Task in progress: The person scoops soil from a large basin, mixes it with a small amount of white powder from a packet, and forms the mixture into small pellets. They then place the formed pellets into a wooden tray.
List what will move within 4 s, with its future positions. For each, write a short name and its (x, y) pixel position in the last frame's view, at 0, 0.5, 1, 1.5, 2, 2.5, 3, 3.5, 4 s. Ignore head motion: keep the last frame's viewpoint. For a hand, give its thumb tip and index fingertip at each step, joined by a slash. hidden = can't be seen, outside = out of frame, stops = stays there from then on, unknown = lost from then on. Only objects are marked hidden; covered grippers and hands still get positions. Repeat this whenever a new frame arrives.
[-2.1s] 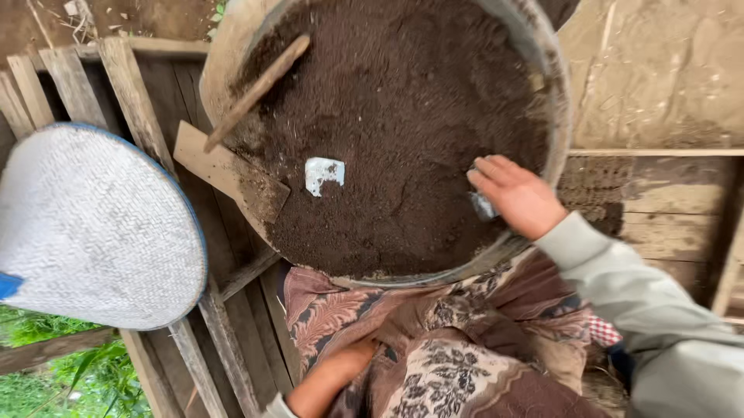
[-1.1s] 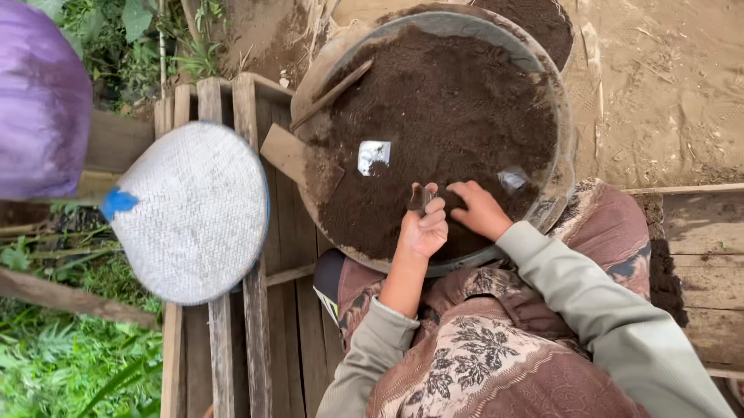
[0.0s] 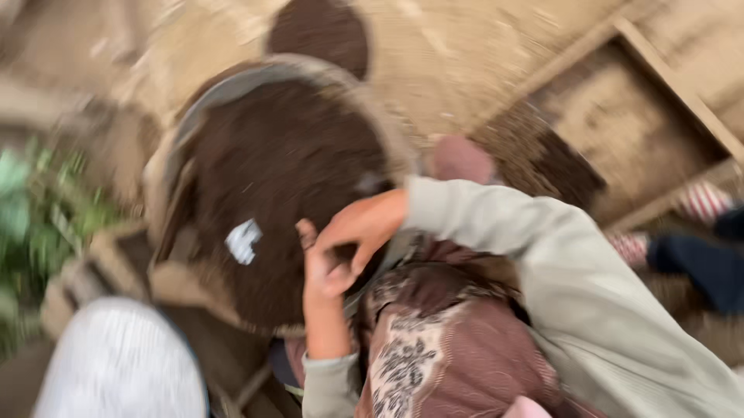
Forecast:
small clear plastic seedling bag: (342, 252) (522, 144) (570, 195) hidden hidden hidden hidden hidden hidden
small clear plastic seedling bag: (370, 182) (370, 182) (370, 182) (370, 182) (324, 160) (321, 205) (312, 213) (292, 247) (288, 254)
left hand: (325, 225)/(354, 228) (305, 248)/(289, 239) (330, 258)/(292, 252) (333, 238)/(305, 228) (345, 198)/(326, 178) (307, 211)/(314, 193) (300, 216)/(312, 195) (273, 248)/(288, 231) (275, 243)/(296, 237)
right hand: (349, 273)/(317, 261) (524, 150)/(513, 139) (567, 197)/(572, 191) (507, 130)/(500, 121) (313, 151)/(306, 143) (314, 210)/(311, 186) (303, 229)/(284, 206) (326, 250)/(306, 229) (281, 261)/(260, 250)

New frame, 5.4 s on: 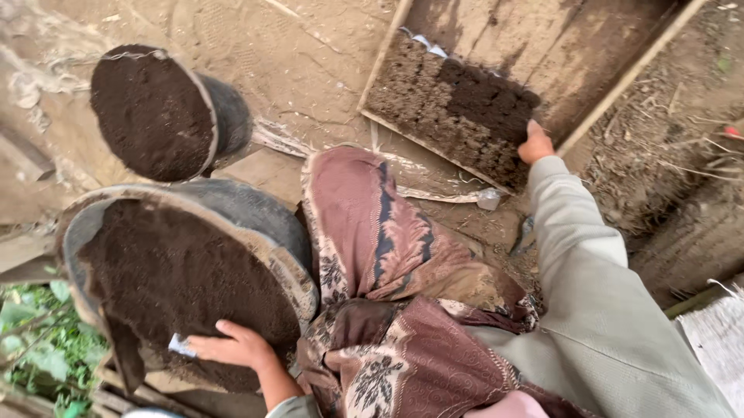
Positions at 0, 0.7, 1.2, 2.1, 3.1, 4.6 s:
stack of small whitish plastic bags: (181, 345) (181, 345) (181, 355) (231, 332) (230, 343) (230, 343)
small clear plastic seedling bag: hidden hidden hidden hidden (218, 347) (217, 331)
left hand: (219, 325)/(191, 340) (184, 371)/(176, 372) (184, 364)/(186, 361) (229, 344)/(218, 338) (221, 359)/(206, 352) (229, 330)/(227, 325)
right hand: (525, 147)/(531, 121) (287, 328)/(247, 341) (276, 337)/(259, 340) (284, 330)/(260, 335) (224, 335)/(221, 335) (169, 335)/(176, 330)

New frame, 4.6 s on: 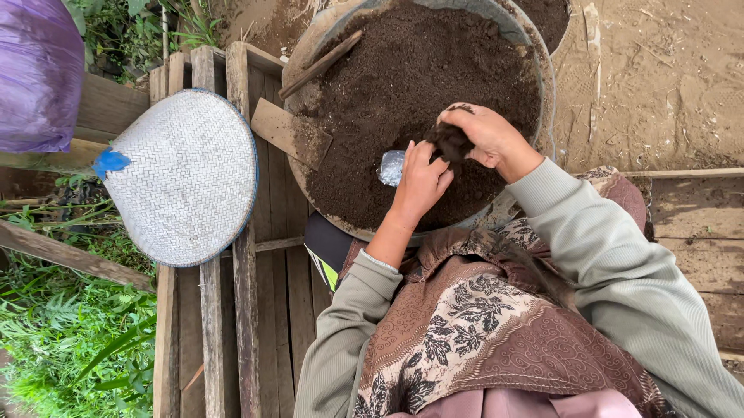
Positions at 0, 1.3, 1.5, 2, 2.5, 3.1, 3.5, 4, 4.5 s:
stack of small whitish plastic bags: (392, 167) (392, 167) (392, 167) (394, 168) (302, 212) (367, 184) (419, 177) (397, 170) (397, 170)
small clear plastic seedling bag: (437, 154) (445, 159) (473, 171) outside (669, 247) hidden hidden hidden hidden
small clear plastic seedling bag: hidden hidden hidden hidden hidden hidden hidden (443, 189) (442, 166)
left hand: (449, 165)/(448, 161) (438, 147)/(452, 155) (464, 145)/(473, 162) (400, 170)/(383, 158) (302, 222)/(295, 228) (355, 180)/(349, 173) (421, 178)/(421, 171) (440, 178)/(447, 183) (429, 161)/(432, 162)
right hand: (443, 115)/(441, 119) (457, 156)/(457, 142) (476, 186)/(463, 152) (740, 287)/outside (658, 259)/(668, 243) (479, 205)/(489, 178) (439, 179)/(443, 156) (450, 183)/(446, 180) (440, 131)/(450, 114)

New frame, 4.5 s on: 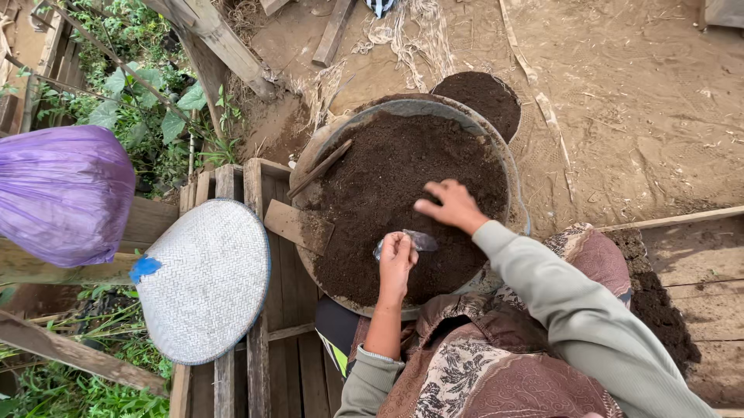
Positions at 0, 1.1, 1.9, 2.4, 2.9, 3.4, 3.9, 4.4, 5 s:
stack of small whitish plastic bags: (380, 248) (380, 248) (380, 248) (380, 248) (378, 236) (378, 237) (431, 233) (442, 223) (499, 213)
small clear plastic seedling bag: (420, 242) (424, 237) (547, 265) (600, 282) outside hidden hidden hidden hidden
left hand: (408, 238)/(410, 239) (410, 229)/(418, 224) (540, 242)/(545, 255) (567, 262)/(575, 266) (383, 240)/(374, 243) (388, 246)/(380, 244) (426, 241)/(426, 236) (426, 228)/(431, 221) (460, 225)/(447, 214)
right hand: (414, 213)/(421, 198) (429, 218)/(424, 212) (563, 268)/(562, 243) (643, 296)/(624, 273) outside (693, 360)/(712, 357) (483, 163)/(485, 165) (464, 203)/(466, 195) (501, 203)/(498, 201)

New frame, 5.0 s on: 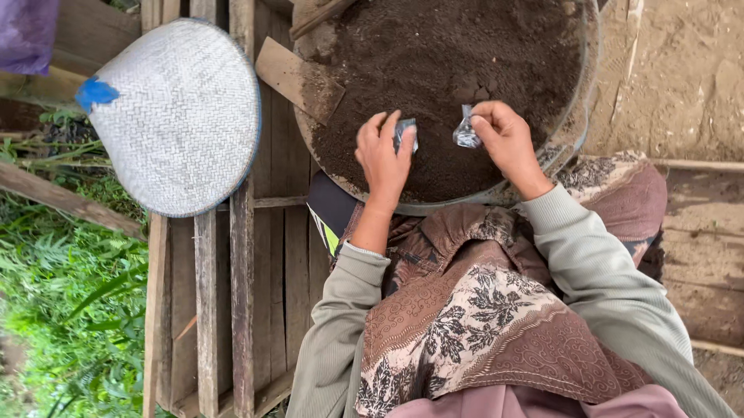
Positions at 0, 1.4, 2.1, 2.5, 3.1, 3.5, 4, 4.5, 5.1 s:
stack of small whitish plastic bags: (467, 129) (395, 141) (395, 141) (395, 141) (395, 141) (395, 141) (360, 128) (374, 135) (371, 137)
small clear plastic seedling bag: (406, 135) (441, 123) (443, 140) (436, 135) (482, 136) (670, 197) (644, 307) hidden hidden
left hand: (417, 135)/(406, 117) (456, 135)/(453, 131) (433, 121)/(443, 117) (423, 112)/(440, 121) (473, 98)/(483, 129) (426, 120)/(423, 113) (365, 133)/(349, 132) (370, 136)/(367, 136) (362, 136)/(358, 133)
right hand: (475, 117)/(472, 113) (488, 85)/(483, 89) (463, 113)/(462, 100) (469, 128)/(466, 106) (486, 159)/(482, 124) (660, 203)/(656, 186) (640, 306)/(650, 303) (674, 208)/(675, 199) (460, 129)/(452, 116)

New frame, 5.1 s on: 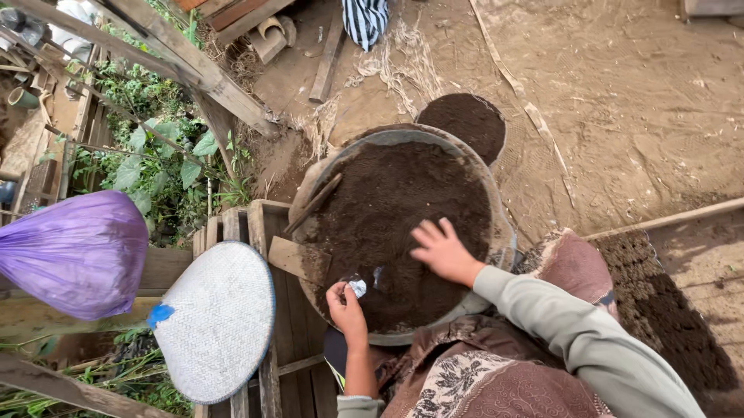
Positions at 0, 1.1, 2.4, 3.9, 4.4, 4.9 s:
stack of small whitish plastic bags: (356, 288) (373, 280) (373, 280) (373, 280) (373, 280) (373, 286)
small clear plastic seedling bag: hidden (411, 257) (402, 255) (401, 260) (407, 260) (556, 260)
left hand: (349, 289)/(345, 287) (405, 255)/(411, 268) (412, 260)/(411, 261) (388, 246)/(399, 253) (398, 248)/(407, 253) (404, 261)/(405, 253)
right hand: (424, 262)/(413, 254) (413, 248)/(415, 251) (409, 209)/(411, 217) (405, 255)/(394, 241) (407, 260)/(398, 247) (551, 271)/(541, 255)

